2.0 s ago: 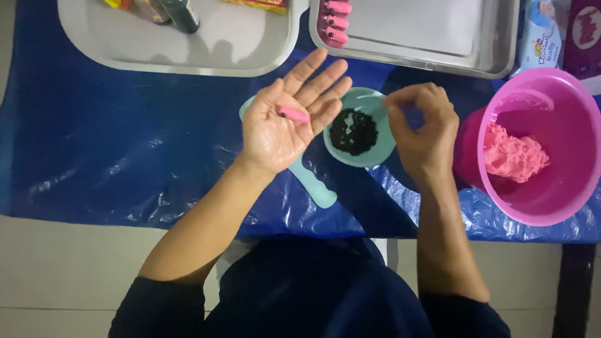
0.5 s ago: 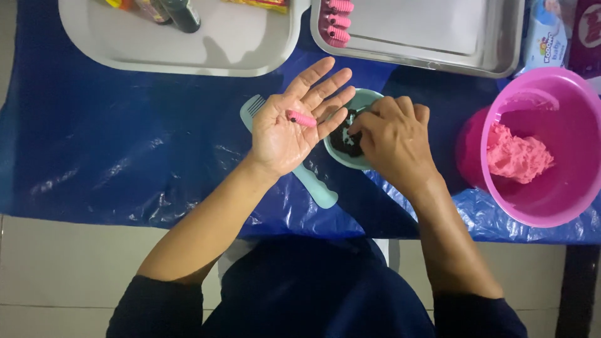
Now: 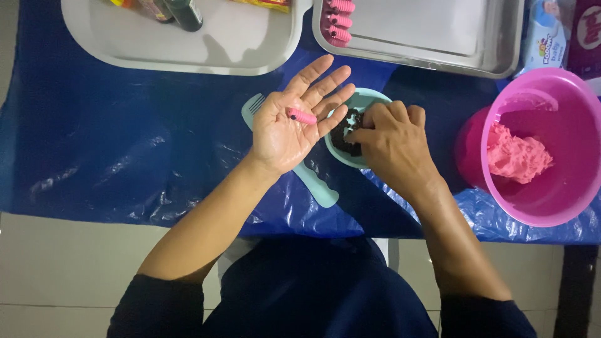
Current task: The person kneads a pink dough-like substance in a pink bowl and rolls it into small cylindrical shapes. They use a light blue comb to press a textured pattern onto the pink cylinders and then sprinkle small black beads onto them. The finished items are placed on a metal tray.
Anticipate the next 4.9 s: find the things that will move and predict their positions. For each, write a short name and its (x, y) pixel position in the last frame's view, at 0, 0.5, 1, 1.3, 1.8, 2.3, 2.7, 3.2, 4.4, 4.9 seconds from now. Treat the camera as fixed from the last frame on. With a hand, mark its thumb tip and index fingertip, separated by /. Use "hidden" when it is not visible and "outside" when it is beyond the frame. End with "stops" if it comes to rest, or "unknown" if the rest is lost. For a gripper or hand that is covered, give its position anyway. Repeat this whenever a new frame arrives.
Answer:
right hand: (360, 135)/(347, 139) (348, 134)/(354, 134) (351, 135)/(357, 137) (365, 130)/(353, 135) (361, 138)/(348, 134) (346, 132)/(354, 134) (346, 131)/(355, 133) (344, 137)/(356, 135) (372, 136)/(349, 132) (356, 132)/(352, 133)

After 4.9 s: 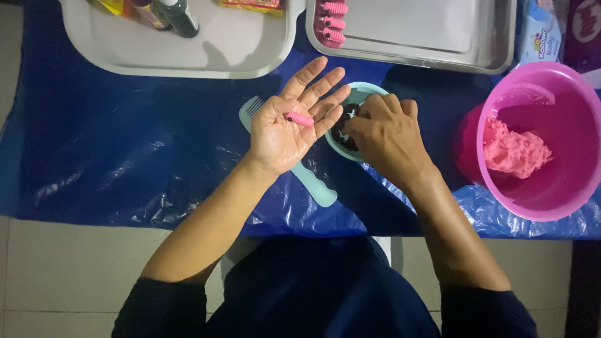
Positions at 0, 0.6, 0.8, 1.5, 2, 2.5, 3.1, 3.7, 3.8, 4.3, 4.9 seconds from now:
pink dough cylinder: (300, 118) (300, 119) (301, 118) (297, 119) (297, 117) (298, 118) (273, 102) (277, 108) (281, 109) outside outside
left hand: (299, 102)/(323, 63) (299, 103)/(323, 63) (299, 102)/(325, 63) (290, 85)/(330, 66) (266, 75)/(318, 59) (263, 76)/(321, 57) (235, 64)/(279, 32) (252, 70)/(282, 37) (260, 73)/(284, 37) (214, 70)/(257, 32) (212, 68)/(259, 35)
right hand: (352, 130)/(349, 132) (341, 127)/(352, 128) (346, 122)/(355, 128) (297, 109)/(303, 109) (291, 118)/(293, 110) (294, 117)/(295, 112) (301, 111)/(296, 94) (282, 117)/(279, 96) (277, 121)/(279, 100) outside outside

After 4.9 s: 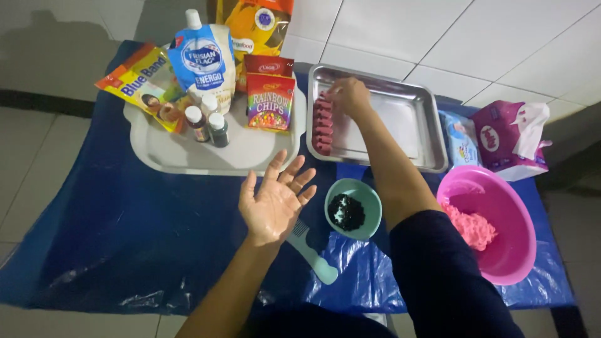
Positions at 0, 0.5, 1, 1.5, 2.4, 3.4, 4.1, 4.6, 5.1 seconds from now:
left hand: (249, 172)/(283, 152) (249, 170)/(282, 151) (252, 171)/(284, 152) (250, 172)/(281, 152) (305, 180)/(332, 166) (504, 200)/(502, 188) (519, 186)/(548, 193) (502, 229)/(523, 190) (494, 199)/(532, 194)
right hand: (326, 96)/(329, 92) (330, 93)/(327, 92) (329, 97)/(328, 94) (344, 85)/(339, 79) (469, 248)/(467, 226) (507, 226)/(514, 217) (567, 246)/(550, 180) (533, 233)/(543, 175) (524, 205)/(539, 153)

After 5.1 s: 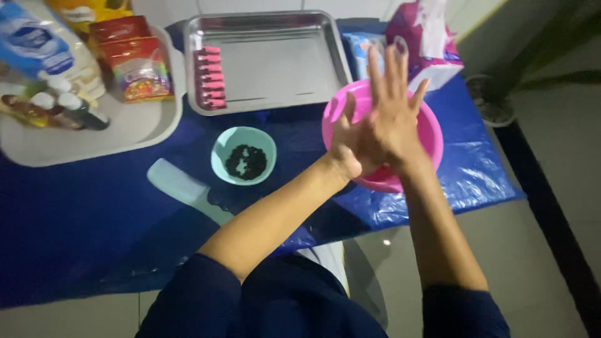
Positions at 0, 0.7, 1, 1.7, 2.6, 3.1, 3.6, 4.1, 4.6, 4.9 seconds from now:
pink dough cylinder: hidden hidden (358, 129) hidden (351, 134) (336, 152) (285, 148) (231, 143) (190, 147) (170, 149)
left hand: (346, 107)/(385, 91) (360, 99)/(406, 97) (371, 123)/(386, 89) (337, 104)/(375, 97) (351, 125)/(366, 90) (341, 119)/(362, 105) (318, 113)/(352, 114) (230, 134)/(245, 97) (158, 128)/(168, 129) (152, 138)/(180, 107)
right hand: (375, 105)/(388, 44) (406, 65)/(410, 24) (461, 86)/(448, 26) (330, 136)/(344, 69) (365, 140)/(372, 133) (343, 150)/(348, 126) (291, 188)/(293, 98) (310, 104)/(299, 23) (118, 183)/(100, 103) (148, 81)/(156, 24)

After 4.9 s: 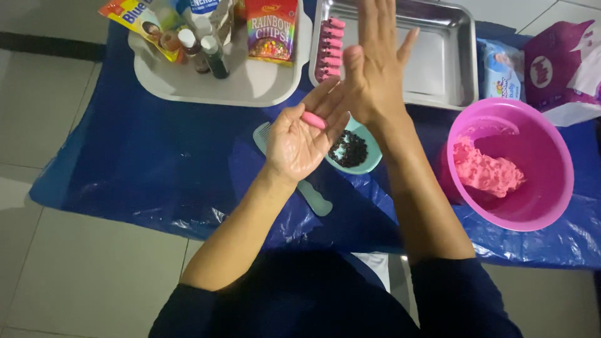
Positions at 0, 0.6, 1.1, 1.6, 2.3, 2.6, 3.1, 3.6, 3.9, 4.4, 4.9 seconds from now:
pink dough cylinder: (314, 120) (341, 116) (364, 112) (382, 125) (328, 105) (309, 111) (309, 110) (308, 110) (308, 110) (310, 109) (318, 120)
light blue comb: (298, 181) (298, 181) (298, 181) (299, 183) (322, 117) (318, 123) (351, 138) (304, 121) (318, 132) (316, 132) (317, 149)
left hand: (306, 106)/(335, 80) (311, 101)/(310, 61) (275, 170)/(274, 137) (266, 172)/(261, 163) (270, 91)/(305, 71) (268, 101)/(301, 82) (269, 100)/(300, 84) (273, 105)/(310, 85) (273, 104)/(305, 91) (261, 105)/(292, 93) (262, 113)/(298, 104)
right hand: (348, 51)/outside (315, 124)/(314, 103) (357, 115)/(367, 108) (375, 129)/(380, 121) (322, 110)/(326, 103) (310, 95)/(309, 90) (268, 103)/(281, 60) (281, 75)/(295, 33) (287, 69)/(304, 24) (318, 119)/(318, 106) (323, 130)/(323, 120)

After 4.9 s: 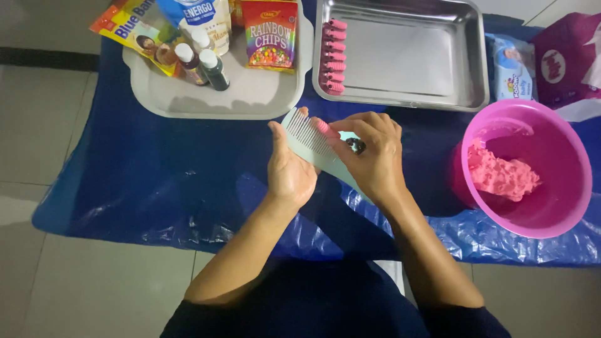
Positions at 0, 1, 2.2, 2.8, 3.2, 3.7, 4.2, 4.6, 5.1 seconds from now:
pink dough cylinder: (326, 130) (345, 153) (322, 134) (328, 139) (325, 139) (317, 133) (318, 132) (313, 129) (312, 128)
light blue comb: (325, 157) (298, 179) stops
left hand: (266, 125)/(303, 111) (299, 140)/(310, 111) (318, 113)/(337, 95) (326, 124)/(343, 101) (325, 124)/(342, 102) (316, 120)/(335, 99) (314, 118)/(327, 92) (308, 113)/(319, 89) (309, 116)/(318, 86)
right hand: (332, 140)/(332, 129) (346, 159)/(351, 148) (368, 165)/(374, 159) (348, 133)/(350, 132) (331, 129)/(334, 132) (326, 140)/(321, 129) (369, 131)/(368, 124) (363, 147)/(359, 149) (352, 143)/(362, 151)

